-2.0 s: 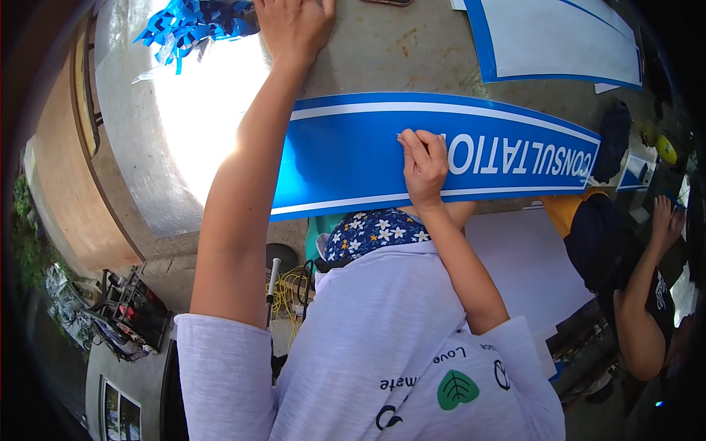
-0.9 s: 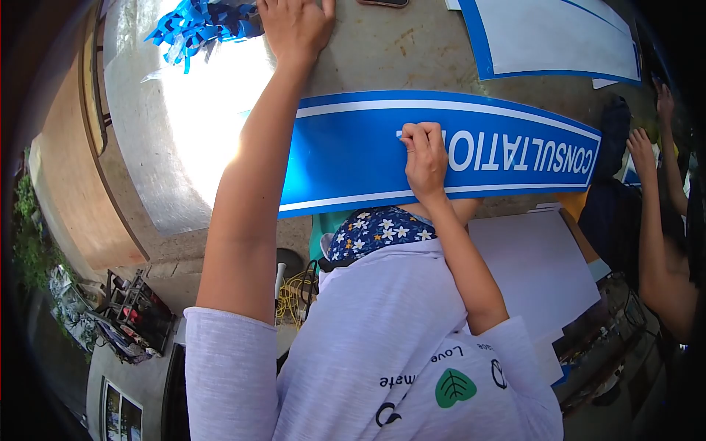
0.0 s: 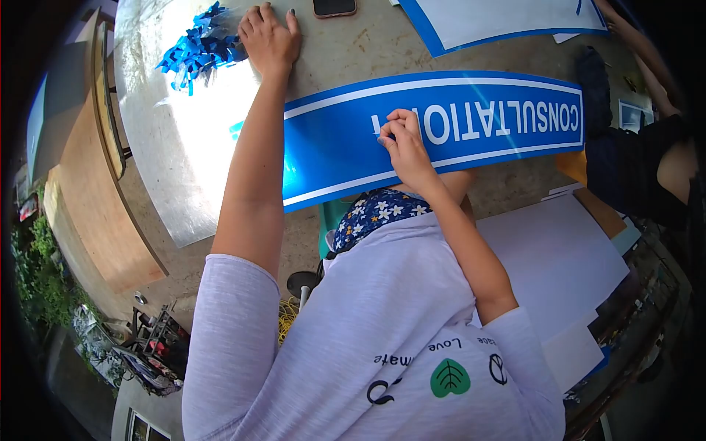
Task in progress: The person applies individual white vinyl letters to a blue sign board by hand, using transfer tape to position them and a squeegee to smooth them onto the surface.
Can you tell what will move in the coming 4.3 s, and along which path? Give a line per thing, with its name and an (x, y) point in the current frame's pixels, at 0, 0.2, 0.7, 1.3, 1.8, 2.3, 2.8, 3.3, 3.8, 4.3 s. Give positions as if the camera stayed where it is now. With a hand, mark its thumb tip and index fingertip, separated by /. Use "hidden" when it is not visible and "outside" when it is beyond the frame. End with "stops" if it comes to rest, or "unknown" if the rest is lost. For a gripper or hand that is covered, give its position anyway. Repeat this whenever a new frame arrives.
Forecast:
blue vinyl letter R cutout: (381, 135) (379, 134) (379, 130) (381, 131) (378, 133) (374, 129) (371, 127) (368, 121) (363, 115) (308, 75)
left hand: (289, 13)/(262, 3) (291, 12)/(268, 4) (305, 33)/(303, 21) (370, 134)/(374, 124) (366, 135)/(371, 128) (367, 127)/(371, 123) (359, 123)/(368, 119) (362, 128)/(362, 114) (359, 122)/(353, 114) (297, 82)/(304, 80)
right hand: (380, 138)/(382, 137) (377, 138)/(383, 138) (377, 127)/(379, 129) (396, 131)/(396, 121) (377, 149)/(387, 142) (375, 141)/(383, 140) (367, 133)/(373, 131) (367, 120)/(367, 126) (393, 111)/(388, 109) (408, 118)/(405, 119)

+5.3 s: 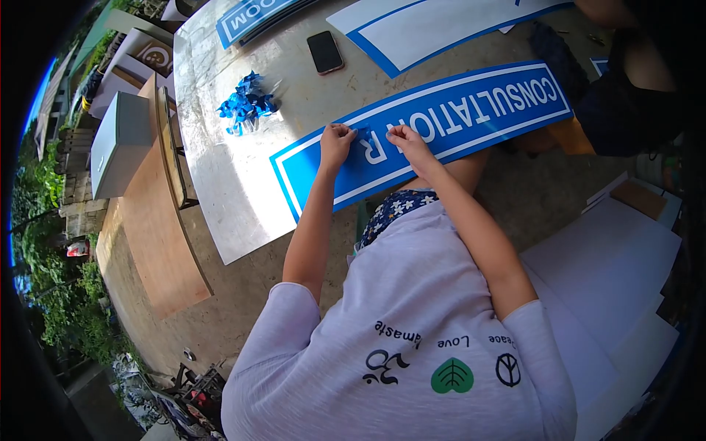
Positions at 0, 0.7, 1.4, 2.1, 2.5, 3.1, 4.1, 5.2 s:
blue vinyl letter R cutout: (360, 136) (316, 115) (247, 102) hidden hidden hidden hidden hidden
left hand: (354, 129)/(350, 136) (309, 111)/(310, 114) (253, 105)/(243, 101) (307, 89)/(295, 76) (307, 89)/(291, 77) stops
right hand: (385, 134)/(386, 133) (386, 133)/(385, 133) (386, 136)/(385, 135) (386, 141)/(385, 139) (364, 145)/(363, 138) (350, 147)/(348, 142) stops

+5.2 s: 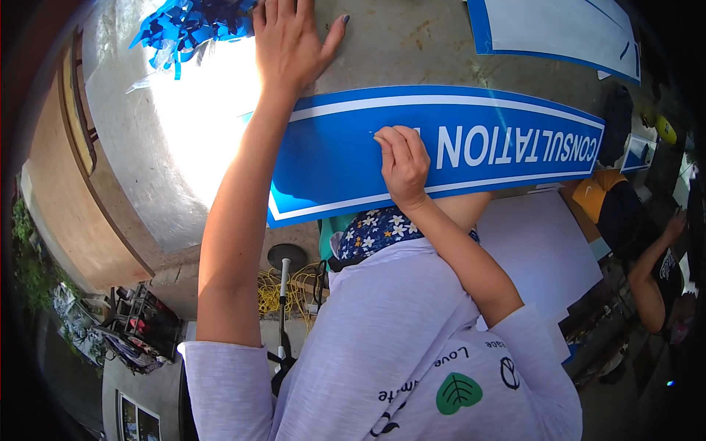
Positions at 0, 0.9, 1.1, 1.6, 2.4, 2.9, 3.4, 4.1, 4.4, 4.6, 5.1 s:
blue vinyl letter O cutout: hidden hidden hidden hidden (370, 135) (369, 139) (366, 148) (372, 182) (376, 191) (377, 192) (379, 202)
right hand: (377, 136)/(380, 129) (376, 137)/(378, 128) (371, 137)/(378, 129) (367, 133)/(375, 128) (370, 136)/(379, 129) (366, 140)/(375, 134) (368, 152)/(378, 149) (386, 192)/(395, 191) (385, 205)/(395, 203) (386, 208)/(393, 208) (377, 216)/(389, 218)

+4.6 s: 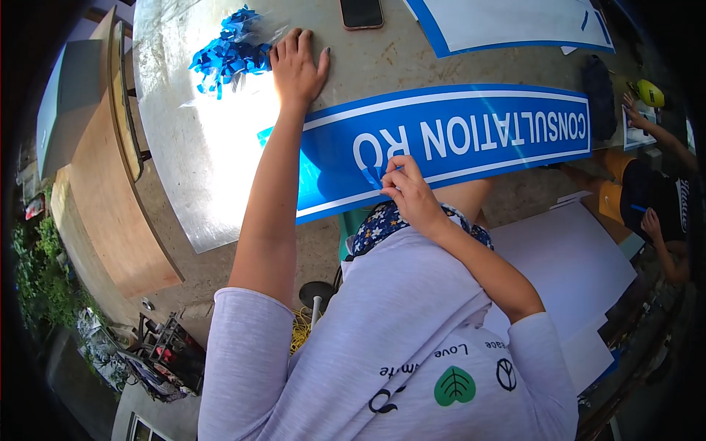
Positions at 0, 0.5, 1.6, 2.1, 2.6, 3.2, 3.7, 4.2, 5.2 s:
blue vinyl letter O cutout: (374, 176) (374, 181) (489, 167) (501, 188) (312, 67) (219, 49) (210, 56) hidden hidden
left hand: (325, 49)/(311, 30) (326, 50)/(309, 31) (476, 151)/(467, 147) (488, 183)/(482, 180) (305, 72)/(280, 75) (230, 43)/(200, 57) (218, 36)/(178, 64) (324, 54)/(316, 33) (322, 54)/(298, 28)
right hand: (383, 190)/(389, 188) (375, 194)/(384, 194) (506, 187)/(502, 180) (515, 205)/(512, 199) (496, 195)/(494, 190) (488, 192)/(485, 190) (481, 190)/(482, 189) (461, 194)/(464, 192) (335, 147)/(334, 140)

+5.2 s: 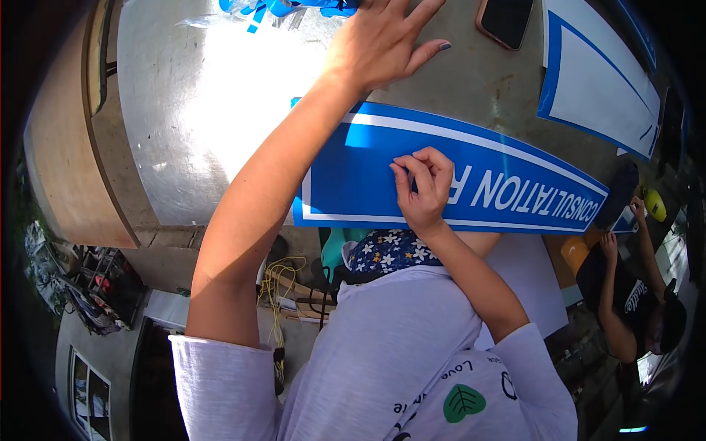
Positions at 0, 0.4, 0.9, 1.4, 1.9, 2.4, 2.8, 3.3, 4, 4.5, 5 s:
right hand: (392, 165)/(397, 159) (391, 165)/(395, 154) (392, 165)/(395, 154) (392, 164)/(396, 153) (392, 161)/(396, 150) (393, 166)/(396, 157) (397, 161)/(396, 149) (415, 158)/(413, 154) (485, 270)/(480, 264) (487, 264)/(483, 259) (486, 263)/(483, 259)

